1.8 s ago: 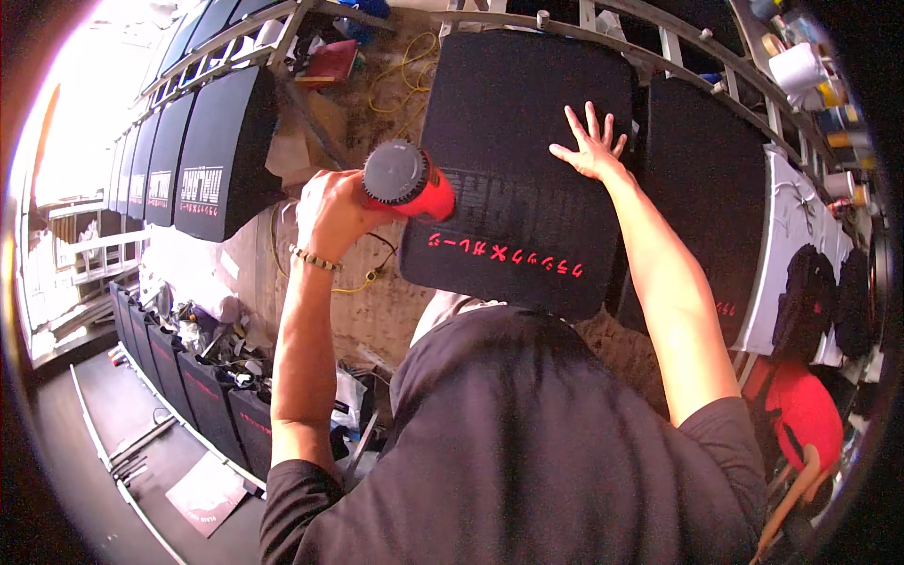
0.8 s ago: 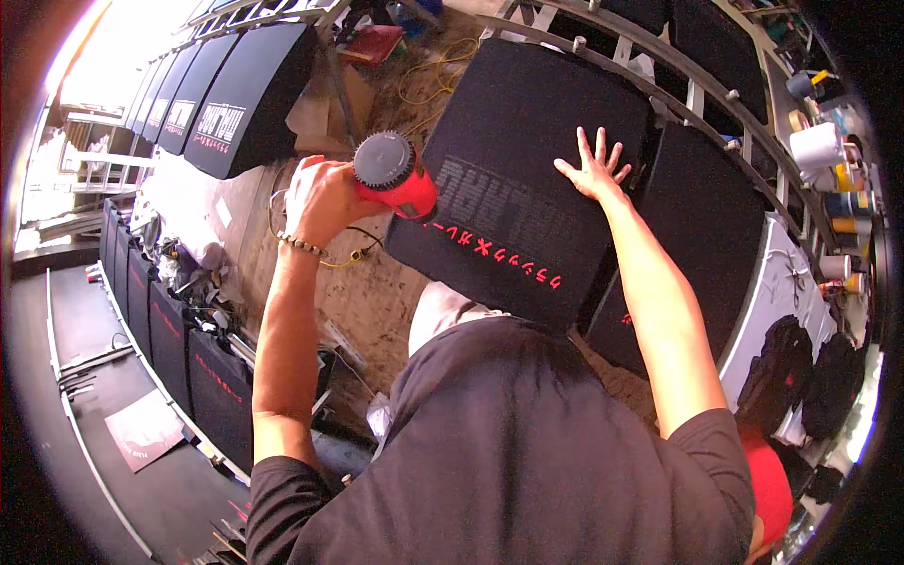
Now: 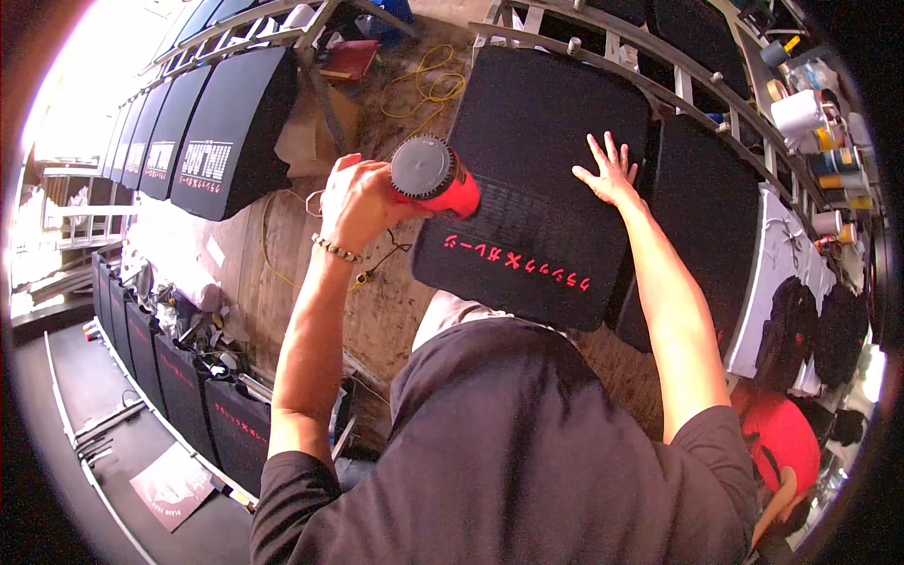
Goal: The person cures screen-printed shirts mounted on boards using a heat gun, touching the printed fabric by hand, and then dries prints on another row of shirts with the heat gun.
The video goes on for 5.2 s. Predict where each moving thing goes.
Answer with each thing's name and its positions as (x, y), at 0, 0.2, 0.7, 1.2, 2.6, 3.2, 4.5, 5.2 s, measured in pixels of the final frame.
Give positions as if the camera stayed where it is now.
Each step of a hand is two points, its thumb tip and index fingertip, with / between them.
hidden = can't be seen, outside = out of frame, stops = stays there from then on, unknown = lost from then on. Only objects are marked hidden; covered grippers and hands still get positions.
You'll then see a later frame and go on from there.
red and black heat gun: (434, 179) (423, 192) (403, 205) (438, 210) (490, 145) (466, 158) (478, 191) (517, 153)
left hand: (428, 211)/(406, 179) (408, 223)/(390, 193) (388, 234)/(372, 205) (424, 238)/(411, 203) (487, 181)/(462, 146) (455, 189)/(433, 156) (473, 224)/(448, 190) (513, 190)/(484, 157)

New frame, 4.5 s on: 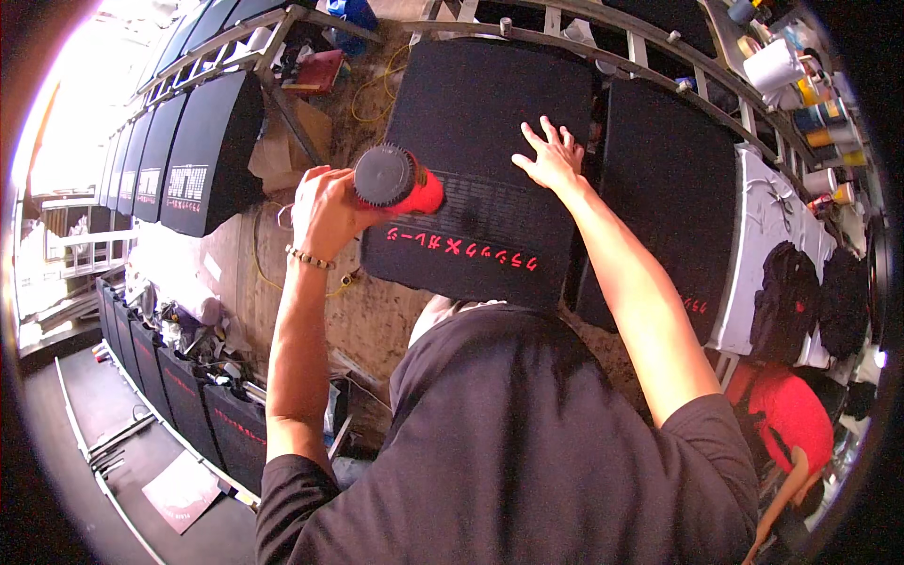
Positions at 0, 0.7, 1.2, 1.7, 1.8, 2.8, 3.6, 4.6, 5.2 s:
red and black heat gun: (397, 182) (430, 141) (410, 148) (434, 139) (427, 143) (388, 219) (426, 177) (396, 189) (464, 138)
left hand: (394, 214)/(370, 186) (428, 176)/(399, 150) (409, 185)/(381, 156) (433, 177)/(406, 147) (432, 180)/(404, 149) (390, 248)/(365, 224) (426, 210)/(396, 184) (389, 214)/(374, 187) (453, 169)/(435, 137)

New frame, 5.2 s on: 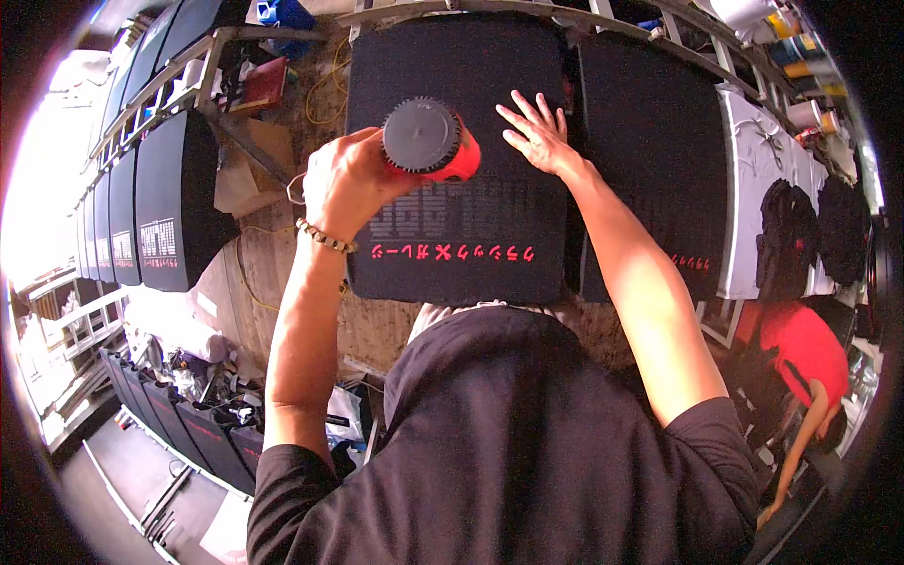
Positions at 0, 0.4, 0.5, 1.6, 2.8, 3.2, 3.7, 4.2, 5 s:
red and black heat gun: (431, 143) (382, 149) (383, 150) (403, 177) (439, 230) (405, 252) (438, 243) (456, 170) (445, 152)
left hand: (426, 181)/(398, 148) (381, 184)/(351, 156) (383, 184)/(353, 155) (410, 215)/(371, 186) (441, 266)/(407, 238) (412, 286)/(375, 263) (440, 274)/(409, 246) (465, 205)/(420, 184) (451, 190)/(414, 165)

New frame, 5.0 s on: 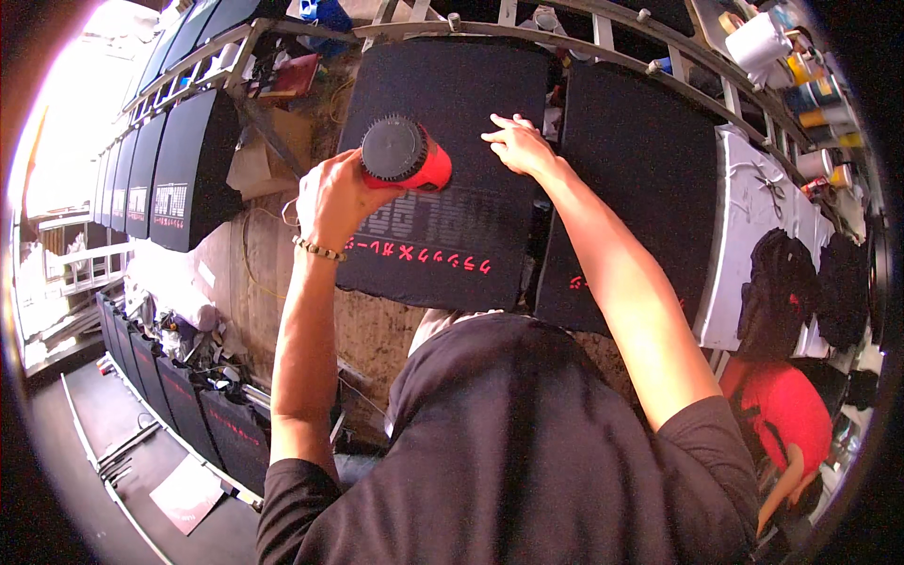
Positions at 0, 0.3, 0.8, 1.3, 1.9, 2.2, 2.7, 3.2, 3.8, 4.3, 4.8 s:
red and black heat gun: (405, 157) (447, 159) (496, 163) (427, 198) (477, 181) (485, 190) (439, 249) (469, 235) (423, 240) (455, 192) (426, 203)
left hand: (405, 191)/(377, 165) (444, 193)/(415, 166) (486, 195)/(467, 161) (420, 227)/(397, 194) (473, 212)/(449, 177) (476, 221)/(451, 186) (436, 276)/(411, 252) (455, 258)/(439, 232) (410, 265)/(399, 233) (434, 225)/(426, 195) (412, 235)/(399, 204)
right hand: (494, 145)/(482, 137) (494, 143)/(487, 139) (496, 136)/(492, 132) (494, 145)/(489, 138) (503, 163)/(491, 135) (504, 162)/(490, 137) (508, 158)/(488, 134) (511, 157)/(493, 136) (496, 162)/(498, 133) (496, 147)/(494, 134) (494, 156)/(498, 132)

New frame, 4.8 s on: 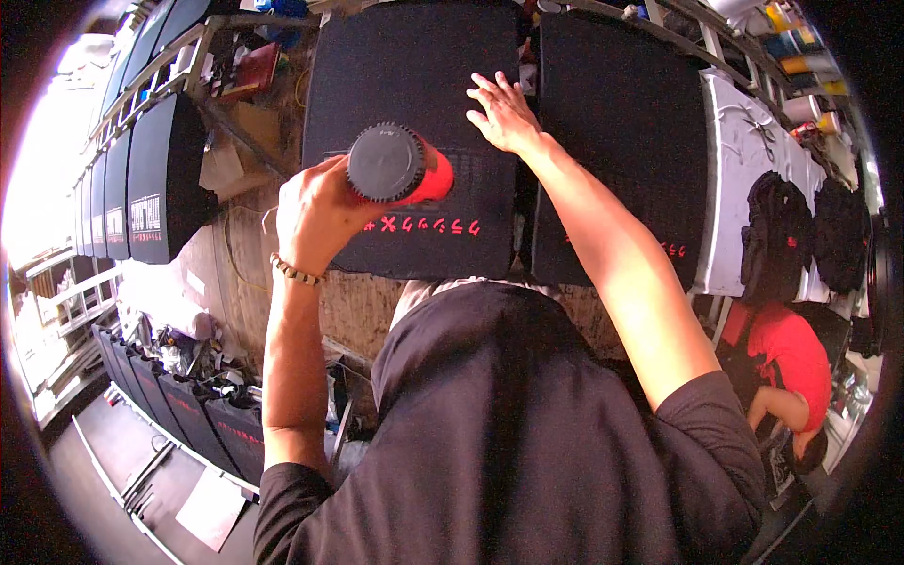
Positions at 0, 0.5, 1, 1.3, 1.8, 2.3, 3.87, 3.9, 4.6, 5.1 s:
red and black heat gun: (400, 167) (397, 165) (405, 124) (402, 170) (350, 204) (385, 199) (345, 202) (341, 203) (380, 149) (264, 214)
left hand: (389, 203)/(372, 172) (385, 202)/(365, 167) (398, 156)/(376, 130) (387, 201)/(373, 169) (338, 239)/(320, 205) (368, 228)/(355, 196) (334, 235)/(316, 199) (330, 236)/(313, 200) (376, 183)/(355, 150) (283, 240)/(251, 226)

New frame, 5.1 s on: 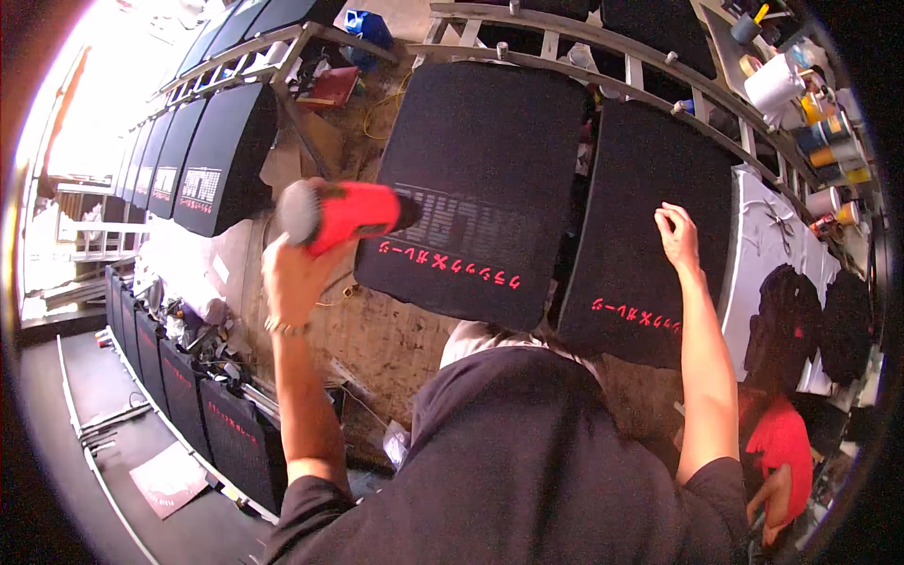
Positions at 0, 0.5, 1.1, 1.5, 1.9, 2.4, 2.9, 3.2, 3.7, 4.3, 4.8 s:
red and black heat gun: (343, 215) (543, 328) (668, 230) (660, 220) (602, 201) (654, 214) (695, 234) (720, 249) (744, 263) (683, 230) (660, 223)
left hand: (355, 243)/(327, 221) (552, 343)/(513, 321) (667, 267)/(644, 242) (659, 253)/(635, 228) (599, 232)/(573, 212) (650, 244)/(633, 220) (686, 260)/(679, 238) (712, 273)/(706, 250) (737, 286)/(730, 267) (682, 261)/(663, 242) (659, 256)/(637, 236)
right hand: (659, 215)/(661, 210) (674, 219)/(677, 194) stops

